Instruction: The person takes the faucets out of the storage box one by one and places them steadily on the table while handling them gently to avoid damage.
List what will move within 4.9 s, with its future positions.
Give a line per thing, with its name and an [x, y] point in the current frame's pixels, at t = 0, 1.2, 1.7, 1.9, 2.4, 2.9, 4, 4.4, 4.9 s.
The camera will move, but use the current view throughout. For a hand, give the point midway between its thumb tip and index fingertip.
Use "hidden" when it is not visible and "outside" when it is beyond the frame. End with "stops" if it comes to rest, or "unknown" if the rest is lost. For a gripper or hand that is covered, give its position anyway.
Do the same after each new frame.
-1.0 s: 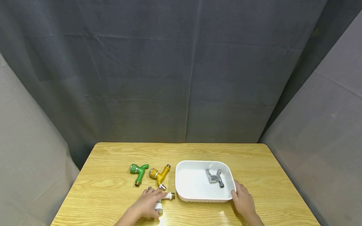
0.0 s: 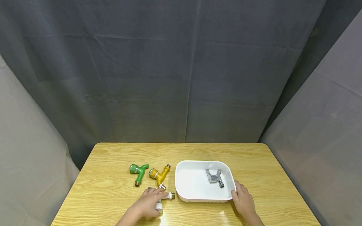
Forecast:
chrome metal faucet: [215, 178] [215, 178] [215, 178] [215, 178] [215, 178] [215, 178] [212, 181] [211, 182] [208, 186]
left hand: [171, 200] [208, 173] [216, 176] [218, 178] [223, 182] [223, 182] [217, 181] [214, 184] [214, 187]

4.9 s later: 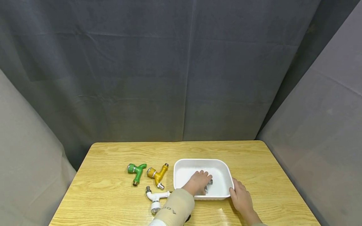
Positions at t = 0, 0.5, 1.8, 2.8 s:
chrome metal faucet: [206, 184] [205, 184] [206, 181] [190, 180]
left hand: [212, 185] [212, 185] [212, 183] [196, 179]

